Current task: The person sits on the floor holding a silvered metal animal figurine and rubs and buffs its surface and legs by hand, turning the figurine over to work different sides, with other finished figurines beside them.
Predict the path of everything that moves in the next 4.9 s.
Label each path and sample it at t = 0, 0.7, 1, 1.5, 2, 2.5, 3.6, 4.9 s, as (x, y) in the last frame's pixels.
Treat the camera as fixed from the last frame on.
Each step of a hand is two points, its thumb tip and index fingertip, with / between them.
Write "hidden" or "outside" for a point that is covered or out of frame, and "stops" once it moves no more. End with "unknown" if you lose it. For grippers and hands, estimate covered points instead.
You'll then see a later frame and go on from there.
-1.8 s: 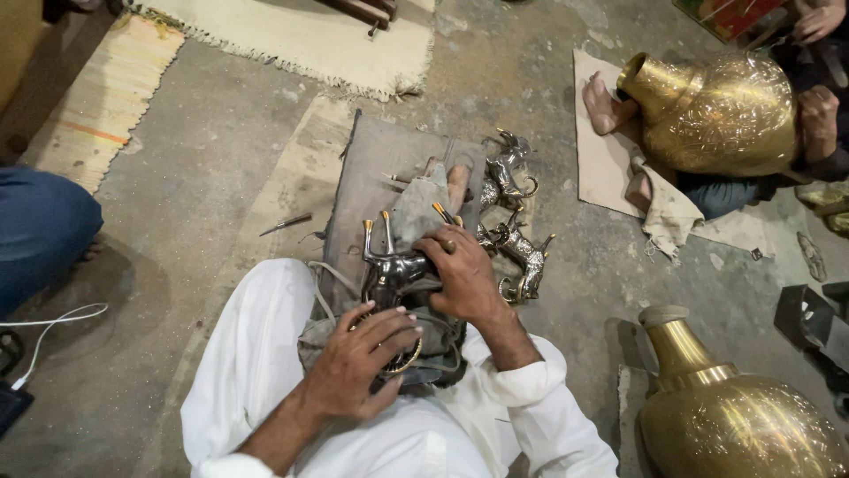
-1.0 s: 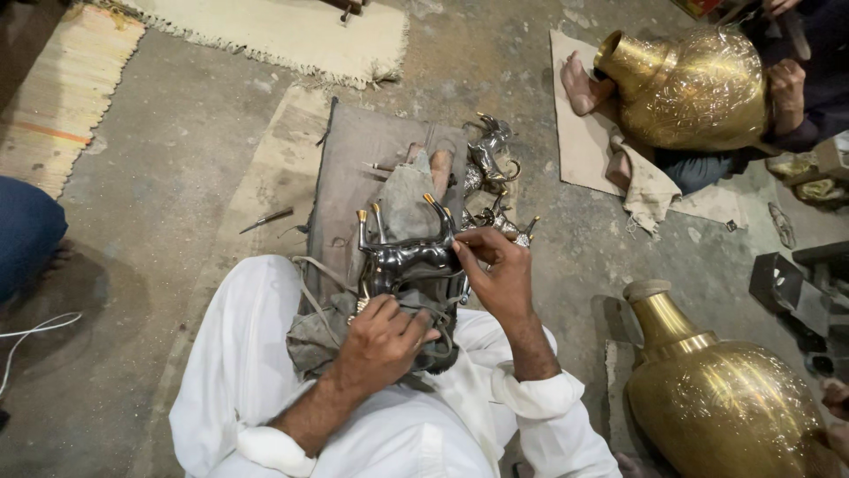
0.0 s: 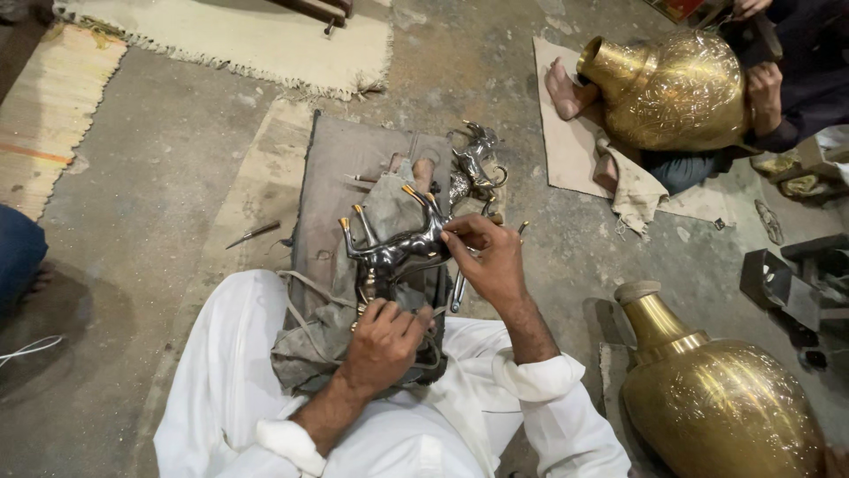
left hand: (424, 323)/(427, 307) (406, 313)/(412, 298) (400, 317)/(412, 298) (401, 318)/(414, 300) (409, 313)/(413, 300) stops
right hand: (447, 234)/(449, 227) (437, 225)/(438, 218) (434, 222)/(437, 215) (440, 226)/(441, 220) (442, 233)/(442, 227) (441, 243)/(442, 237) (446, 260)/(446, 255) (445, 229)/(445, 222)

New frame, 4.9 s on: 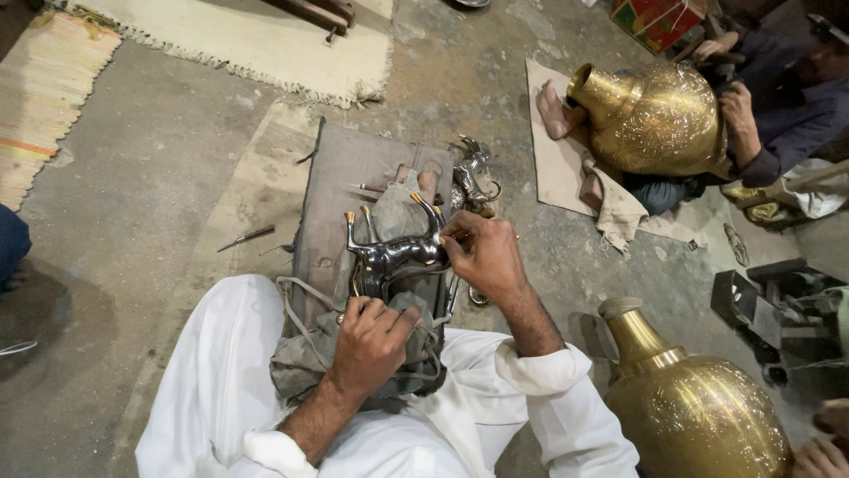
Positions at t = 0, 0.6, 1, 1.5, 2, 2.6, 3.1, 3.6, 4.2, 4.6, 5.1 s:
thin metal engraving tool: hidden hidden hidden hidden hidden hidden hidden (458, 266) (480, 249) hidden hidden
right hand: (447, 241)/(447, 234) (446, 251)/(448, 245) (451, 262)/(452, 252) (449, 265)/(451, 259) (436, 234)/(437, 228) (441, 244)/(441, 237) (443, 253)/(445, 245) (446, 265)/(447, 258) (453, 252)/(454, 246) (436, 238)/(441, 234) (437, 241)/(440, 236)

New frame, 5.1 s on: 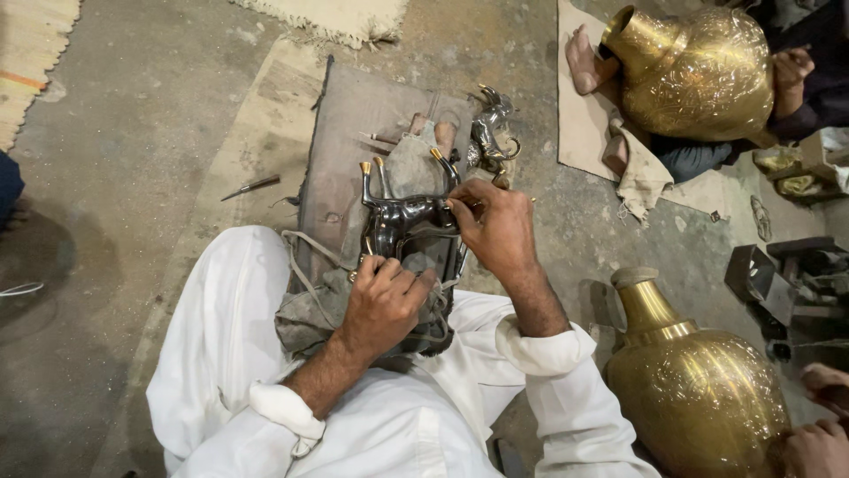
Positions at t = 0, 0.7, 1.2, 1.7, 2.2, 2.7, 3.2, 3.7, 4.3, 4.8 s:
right hand: (451, 200)/(454, 195) (454, 221)/(456, 215) (456, 213)/(459, 206) (444, 195)/(450, 192) (448, 208)/(452, 203) (449, 223)/(450, 217) (460, 217)/(461, 207) (420, 206)/(425, 198) (419, 210)/(425, 205) (421, 227)/(425, 221)

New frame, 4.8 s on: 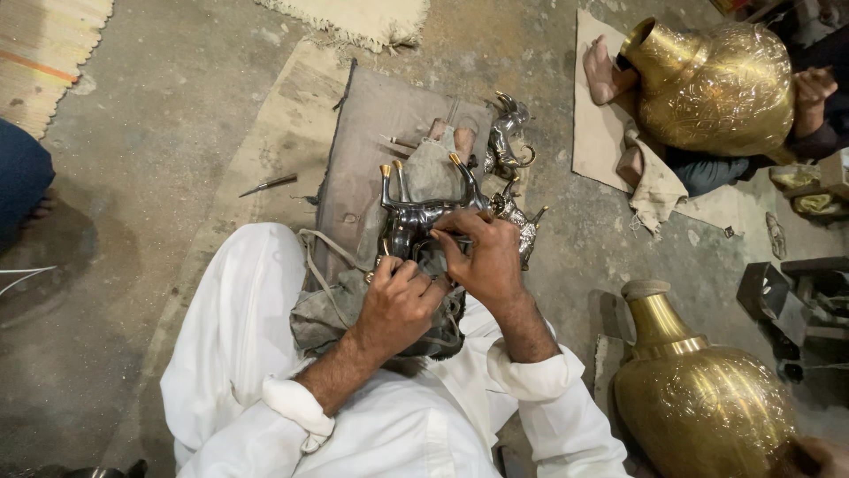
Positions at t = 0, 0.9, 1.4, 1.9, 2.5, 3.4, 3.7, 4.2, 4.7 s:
thin metal engraving tool: hidden hidden hidden hidden hidden (546, 260) (474, 268) stops
left hand: (429, 291)/(439, 285) (434, 288)/(445, 278) (432, 289)/(440, 285) (435, 305)/(447, 268) (376, 218)/(386, 199) (404, 280)/(382, 271) (411, 282)/(383, 279) stops
right hand: (436, 231)/(440, 225) (439, 208)/(447, 204) (440, 226)/(445, 220) (474, 233)/(472, 250) (407, 302)/(405, 315) (515, 253)/(517, 246) (454, 265)/(462, 253) (449, 249)/(453, 244) (449, 256)/(453, 252)

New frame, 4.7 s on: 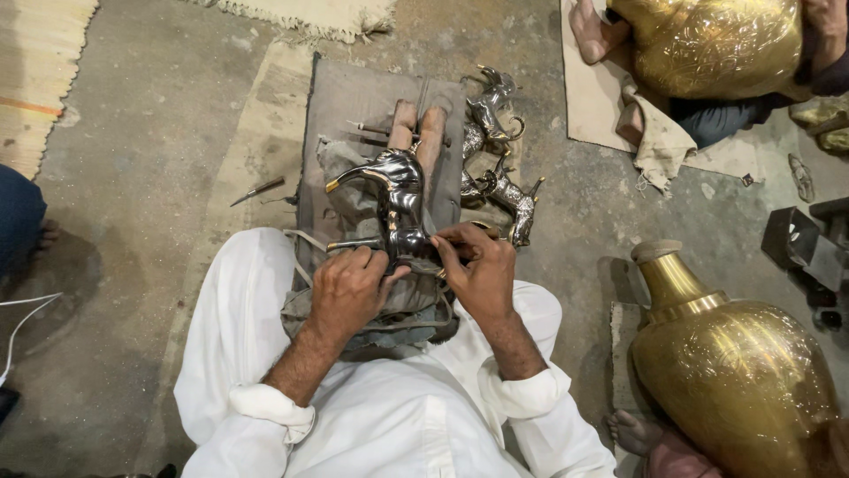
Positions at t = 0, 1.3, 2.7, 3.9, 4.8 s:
thin metal engraving tool: (458, 244) (462, 243) (524, 407) (465, 249) (463, 256)
right hand: (436, 239)/(440, 235) (441, 236)/(446, 235) (519, 437)/(497, 417) (444, 243)/(450, 237) (443, 250)/(448, 247)

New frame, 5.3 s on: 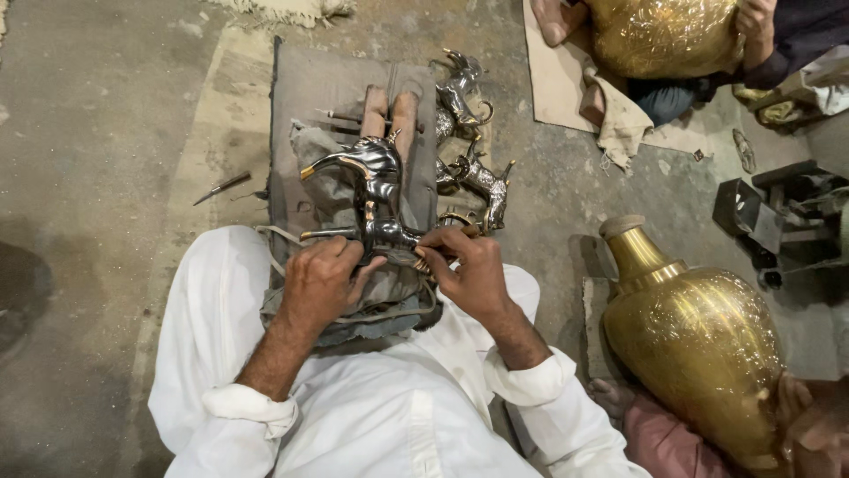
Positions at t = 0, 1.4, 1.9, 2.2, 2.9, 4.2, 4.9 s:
thin metal engraving tool: (442, 254) hidden hidden hidden (436, 230) hidden hidden
left hand: (380, 261)/(351, 264) (384, 263)/(356, 263) (383, 262)/(355, 263) (382, 262)/(354, 262) (382, 263)/(356, 262) (384, 261)/(356, 261) (356, 236)/(343, 241)
right hand: (424, 251)/(425, 242) (427, 242)/(425, 233) (436, 240)/(432, 236) (424, 237)/(424, 230) (410, 227)/(413, 222) (413, 252)/(412, 243) (445, 240)/(446, 246)

